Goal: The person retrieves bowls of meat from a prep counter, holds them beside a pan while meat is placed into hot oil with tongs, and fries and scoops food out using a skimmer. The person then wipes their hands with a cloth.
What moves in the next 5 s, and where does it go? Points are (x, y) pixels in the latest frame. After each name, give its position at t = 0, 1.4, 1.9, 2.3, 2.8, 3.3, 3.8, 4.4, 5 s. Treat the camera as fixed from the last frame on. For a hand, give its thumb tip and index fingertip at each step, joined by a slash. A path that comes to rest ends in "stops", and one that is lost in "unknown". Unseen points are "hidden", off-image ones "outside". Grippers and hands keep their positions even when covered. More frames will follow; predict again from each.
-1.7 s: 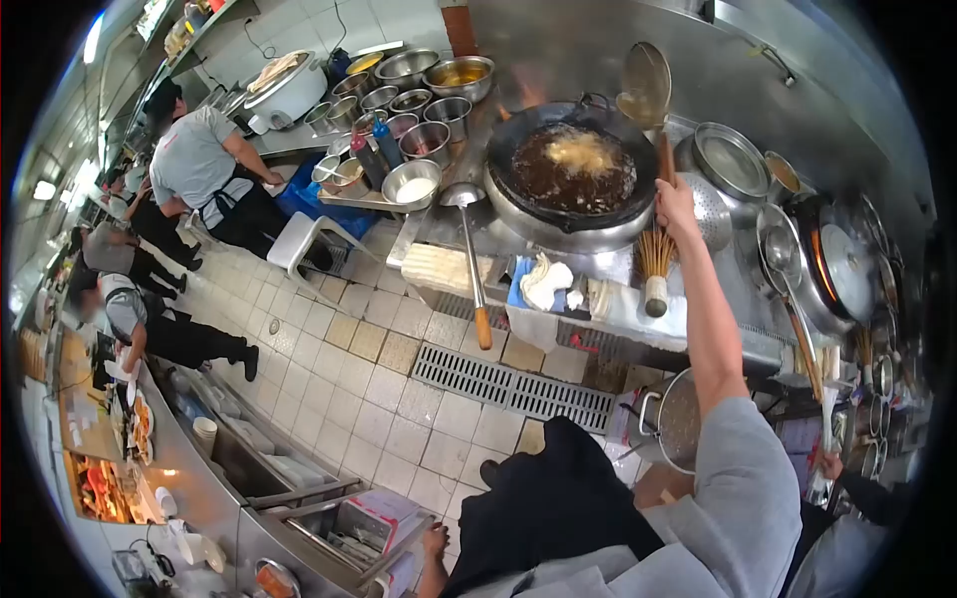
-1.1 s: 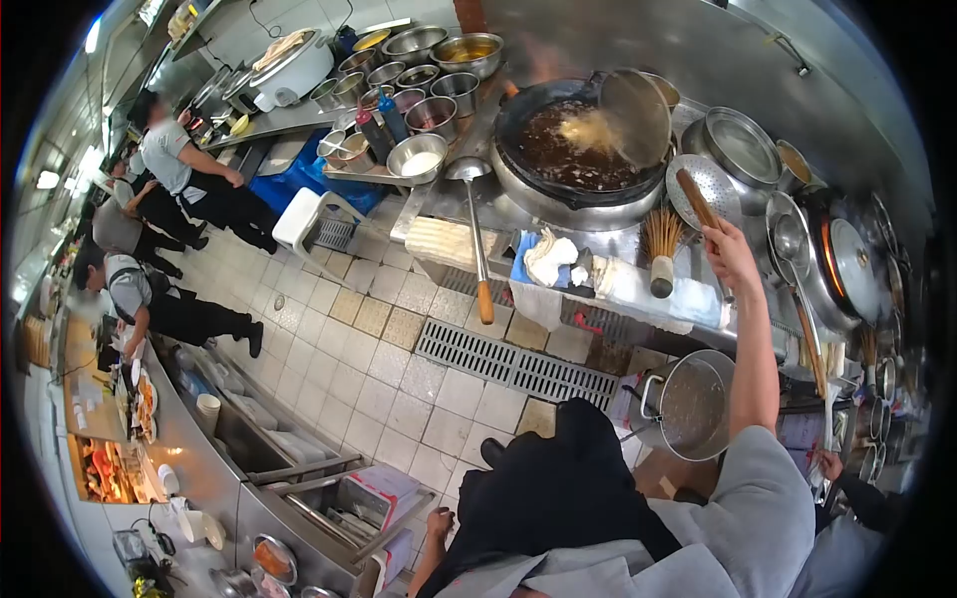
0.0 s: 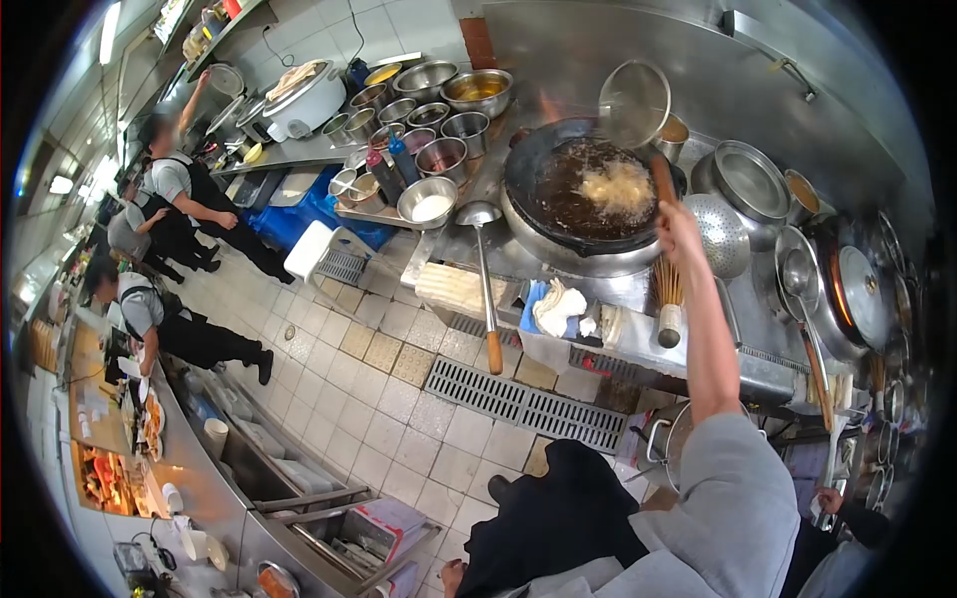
wire mesh skimmer with wooden handle: (643, 127) (584, 225) (586, 215) (561, 230) (572, 224) (574, 225) (573, 219) (579, 227) (579, 227)
left hand: (463, 564)/(460, 562) (436, 544)/(438, 538) (445, 553)/(445, 548) (437, 548)/(436, 540) (442, 548)/(444, 542) (445, 544)/(442, 536) (444, 542)/(443, 534) (443, 542)/(442, 534) (432, 531)/(430, 523)
right hand: (665, 203)/(663, 210) (538, 299)/(541, 309) (548, 275)/(548, 282) (507, 305)/(509, 311) (529, 289)/(529, 294) (539, 287)/(535, 296) (529, 281)/(528, 289) (578, 333)/(571, 337) (660, 465)/(668, 464)

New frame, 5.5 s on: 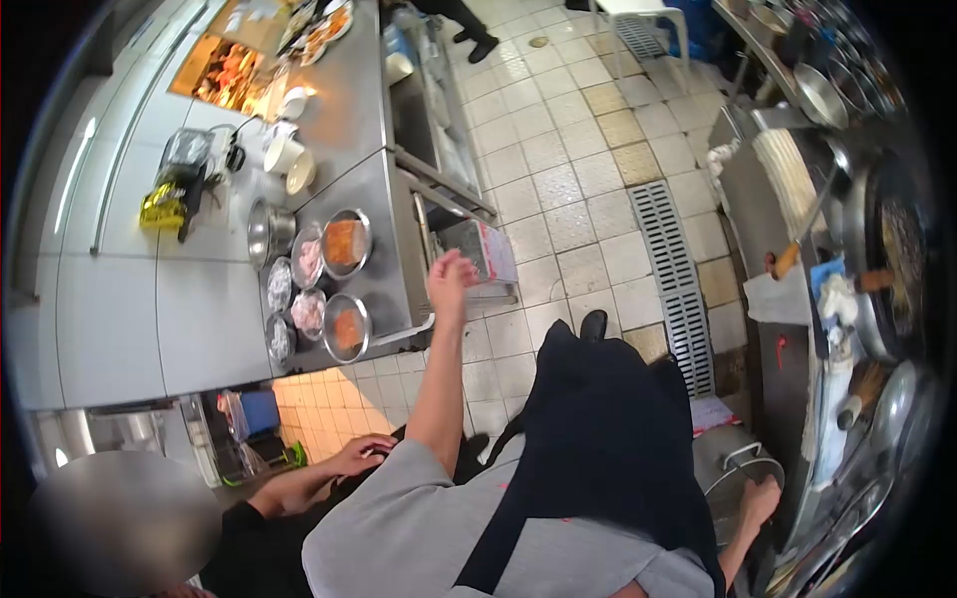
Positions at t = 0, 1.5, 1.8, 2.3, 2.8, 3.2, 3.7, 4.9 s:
long metal tongs: hidden (631, 189) (786, 258) hidden hidden hidden hidden hidden
shallow steel bowl for raw chicken: (308, 257) (361, 128) (701, 125) hidden hidden hidden hidden hidden
left hand: (458, 259)/(460, 254) (353, 167)/(351, 169) (642, 153)/(640, 153) (869, 242)/(866, 243) (916, 245)/(913, 243) (908, 230)/(905, 224) (915, 243)/(912, 236) (904, 243)/(898, 248)
right hand: (756, 482)/(762, 485) (688, 277)/(701, 235) (820, 360)/(840, 324) unknown

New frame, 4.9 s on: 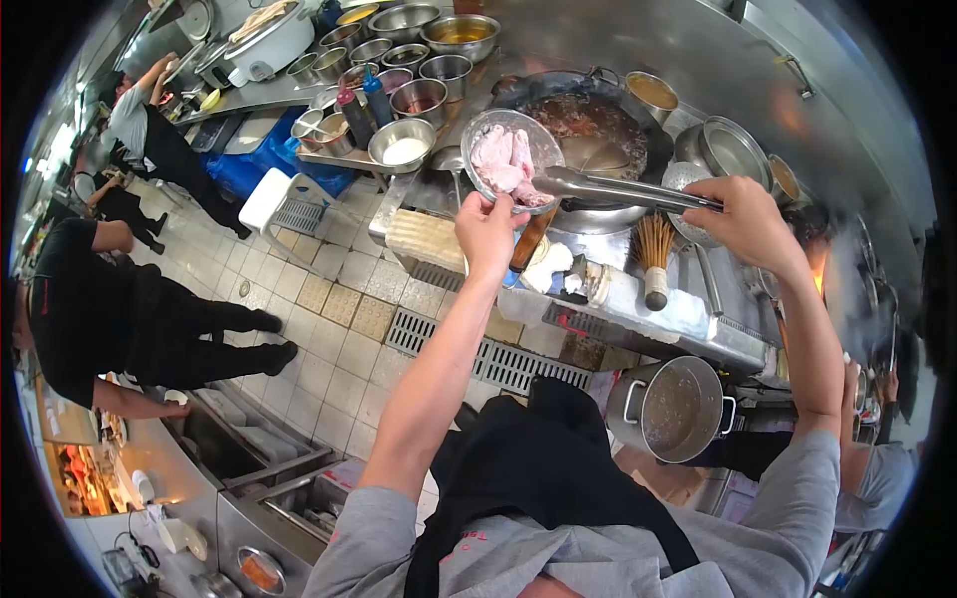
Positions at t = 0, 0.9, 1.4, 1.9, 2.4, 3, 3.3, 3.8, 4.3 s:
long metal tongs: (625, 190) (619, 109) (641, 120) (601, 163) (615, 147) (647, 110) (620, 156) (618, 105) (602, 99)
shallow steel bowl for raw chicken: (511, 160) (514, 143) (506, 128) (472, 160) (499, 142) (514, 145) (531, 139) (513, 141) (498, 151)
left hand: (506, 193)/(505, 205) (511, 165)/(512, 171) (497, 147)/(495, 149) (462, 192)/(459, 196) (493, 172)/(493, 177) (500, 164)/(497, 172) (509, 161)/(508, 166) (497, 160)/(498, 161) (482, 170)/(480, 177)
right hand: (697, 216)/(696, 199) (677, 121)/(677, 112) (691, 141)/(692, 129) (678, 196)/(677, 176) (673, 180)/(674, 165) (677, 132)/(681, 129) (681, 178)/(674, 153) (677, 132)/(675, 120) (647, 122)/(649, 111)

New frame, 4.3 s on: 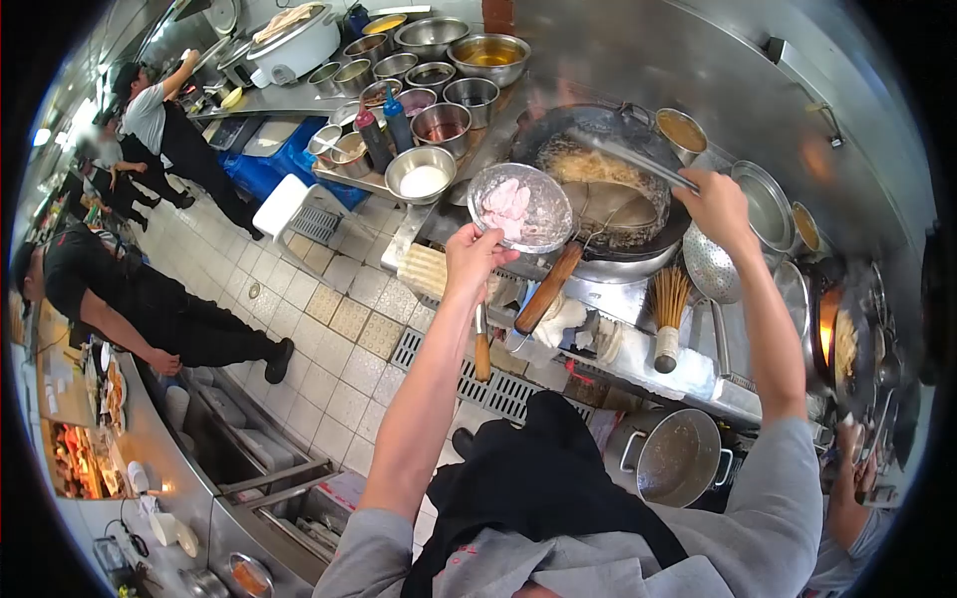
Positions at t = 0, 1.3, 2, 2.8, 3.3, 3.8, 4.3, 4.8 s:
long metal tongs: (636, 158) (689, 178) (678, 200) (664, 175) (653, 224) (616, 158) (758, 211) hidden
shallow steel bowl for raw chicken: (519, 208) (550, 198) (568, 185) (529, 192) (555, 190) (517, 206) (438, 250) (349, 400)
left hand: (501, 228)/(498, 234) (526, 213)/(524, 219) (543, 204)/(539, 210) (505, 217)/(501, 222) (531, 212)/(529, 215) (495, 230)/(491, 235) (401, 297)/(400, 300) (351, 434)/(352, 433)
right hand: (682, 190)/(685, 177) (711, 201)/(717, 198) (732, 225)/(727, 204) (705, 198)/(704, 177) (704, 252)/(704, 236) (645, 179)/(647, 181) (766, 239)/(768, 244) (699, 295)/(699, 292)

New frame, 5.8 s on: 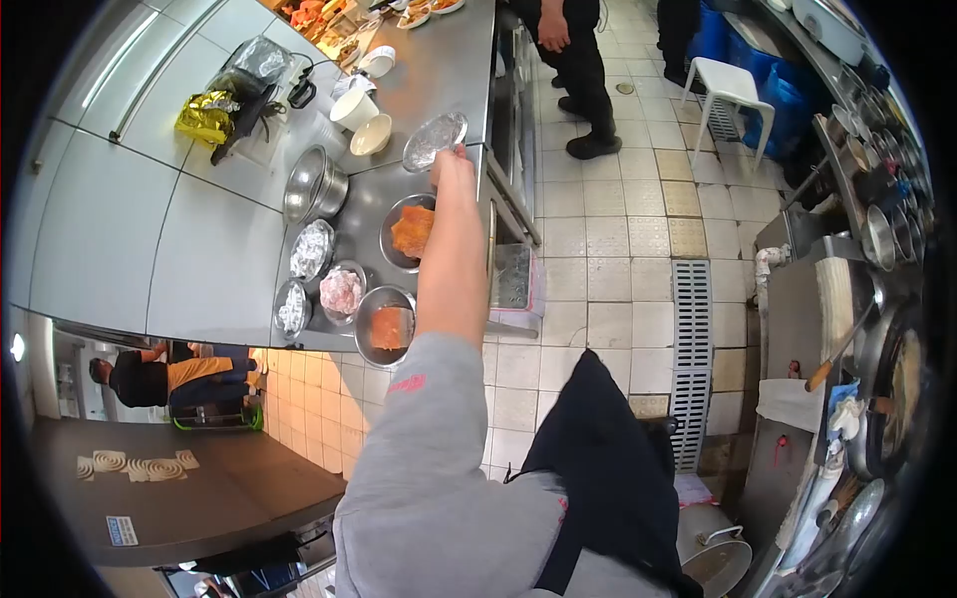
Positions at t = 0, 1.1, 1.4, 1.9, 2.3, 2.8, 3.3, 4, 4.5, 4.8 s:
long metal tongs: hidden (681, 567) (671, 534) (670, 513) stops
shallow steel bowl for raw chicken: (434, 142) (408, 169) stops
white hand cloth: (787, 401) (787, 401) (787, 401) (787, 401) (787, 401) (790, 402) (784, 409) (768, 403) stops
left hand: (445, 150)/(443, 151) (621, 277)/(621, 244) (597, 359)/(604, 333) (549, 355)/(546, 337) (554, 376)/(550, 355) (662, 401)/(672, 371) (751, 450)/(756, 441) (754, 428)/(754, 422) stops
right hand: (752, 597)/outside (676, 582)/(677, 593) (677, 572)/(688, 577) (733, 516)/(748, 509) (789, 440)/(793, 444) (782, 415)/(787, 418) (763, 439)/(762, 441) (879, 438)/(864, 417) (889, 425)/(883, 414) (888, 422)/(882, 411)

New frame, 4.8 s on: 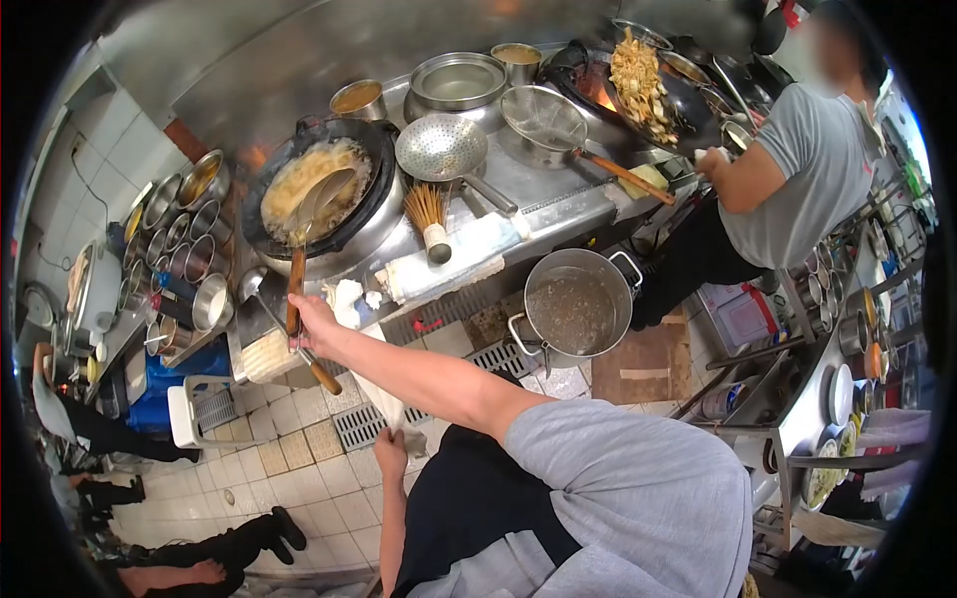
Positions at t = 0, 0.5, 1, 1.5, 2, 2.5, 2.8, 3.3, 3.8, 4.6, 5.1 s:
wire mesh skimmer with wooden handle: (316, 215) (322, 215) (339, 195) (341, 163) (335, 188) (310, 187) (320, 179) (310, 205) (309, 203) (309, 214) (306, 215)
white hand cloth: (383, 398) (374, 379) (373, 378) (373, 376) (374, 373) (373, 373) (374, 373) (375, 373) (373, 372) (364, 339) (364, 339)
golden fried food pieces: hidden hidden hidden hidden (259, 235) (259, 235) (259, 235) (243, 232) (248, 225) (247, 219) (247, 215)
left hand: (399, 432)/(396, 435) (397, 435)/(395, 436) (398, 433)/(396, 433) (399, 432)/(397, 432) (404, 430)/(401, 429) (405, 428)/(402, 427) (405, 430)/(402, 429) (406, 430)/(402, 428) (403, 431)/(400, 431) (334, 390)/(339, 392) (421, 497)/(424, 496)
right hand: (292, 295)/(293, 303) (298, 293)/(302, 299) (393, 229)/(393, 216) (411, 163)/(422, 167) (415, 183)/(418, 188) (383, 203)/(381, 193) (384, 195)/(388, 197) (366, 215)/(368, 223) (364, 213)/(368, 219) (368, 215)/(367, 225) (363, 223)/(360, 233)

